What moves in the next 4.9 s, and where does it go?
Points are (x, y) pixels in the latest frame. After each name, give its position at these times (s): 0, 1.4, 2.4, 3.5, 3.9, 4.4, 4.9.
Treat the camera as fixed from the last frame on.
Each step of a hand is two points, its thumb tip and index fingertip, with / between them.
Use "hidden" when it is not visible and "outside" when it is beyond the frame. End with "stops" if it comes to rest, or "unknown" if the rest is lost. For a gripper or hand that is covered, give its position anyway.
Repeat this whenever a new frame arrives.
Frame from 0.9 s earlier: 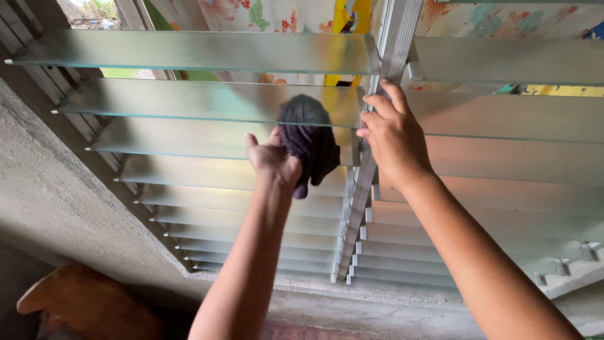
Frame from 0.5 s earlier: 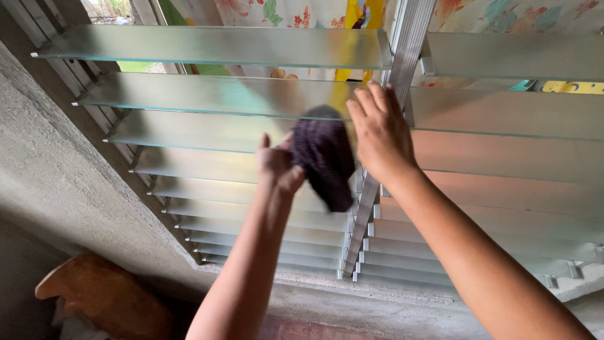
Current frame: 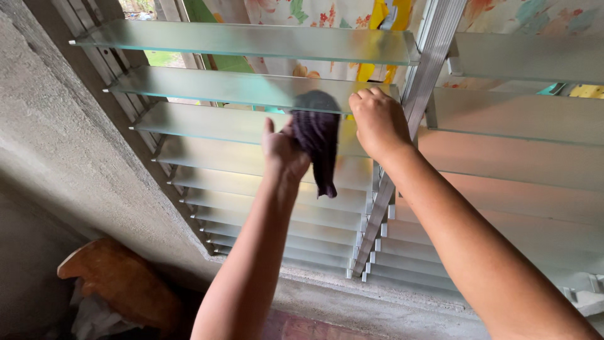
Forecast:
dark purple cleaning cloth: (316, 135) (336, 157) (337, 166) (239, 147) (305, 152) (285, 152) (224, 145)
left hand: (268, 119)/(308, 105) (375, 144)/(377, 137) (341, 149)/(344, 140) (269, 117)/(268, 113) (323, 139)/(320, 122) (308, 137)/(306, 123) (249, 125)/(240, 110)
right hand: (367, 117)/(357, 110) (385, 158)/(412, 126) (386, 161)/(419, 128) (348, 149)/(341, 115) (353, 152)/(345, 111) (353, 150)/(343, 112) (353, 151)/(342, 133)

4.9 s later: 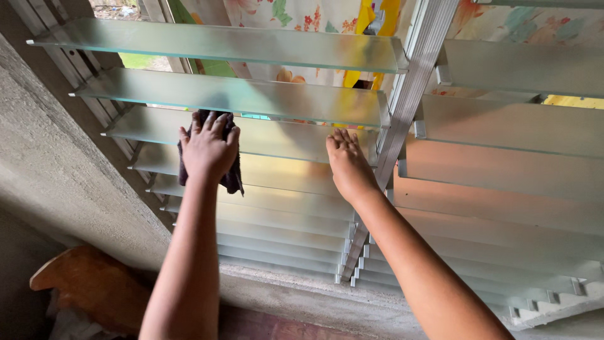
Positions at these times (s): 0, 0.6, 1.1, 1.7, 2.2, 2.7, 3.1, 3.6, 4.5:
dark purple cleaning cloth: (210, 149) (290, 164) (332, 170) (243, 157) (233, 154) (182, 148) (170, 148) (144, 141) (138, 151)
left hand: (237, 129)/(227, 113) (309, 145)/(304, 127) (380, 156)/(379, 135) (246, 128)/(246, 118) (252, 137)/(252, 120) (208, 136)/(209, 122) (182, 125)/(178, 113) (140, 126)/(133, 115) (144, 135)/(140, 129)
right hand: (344, 156)/(333, 138) (352, 171)/(347, 143) (379, 179)/(388, 138) (302, 147)/(301, 133) (234, 126)/(247, 99) (205, 134)/(233, 129) (181, 134)/(202, 103) (180, 153)/(210, 119) (195, 156)/(210, 120)

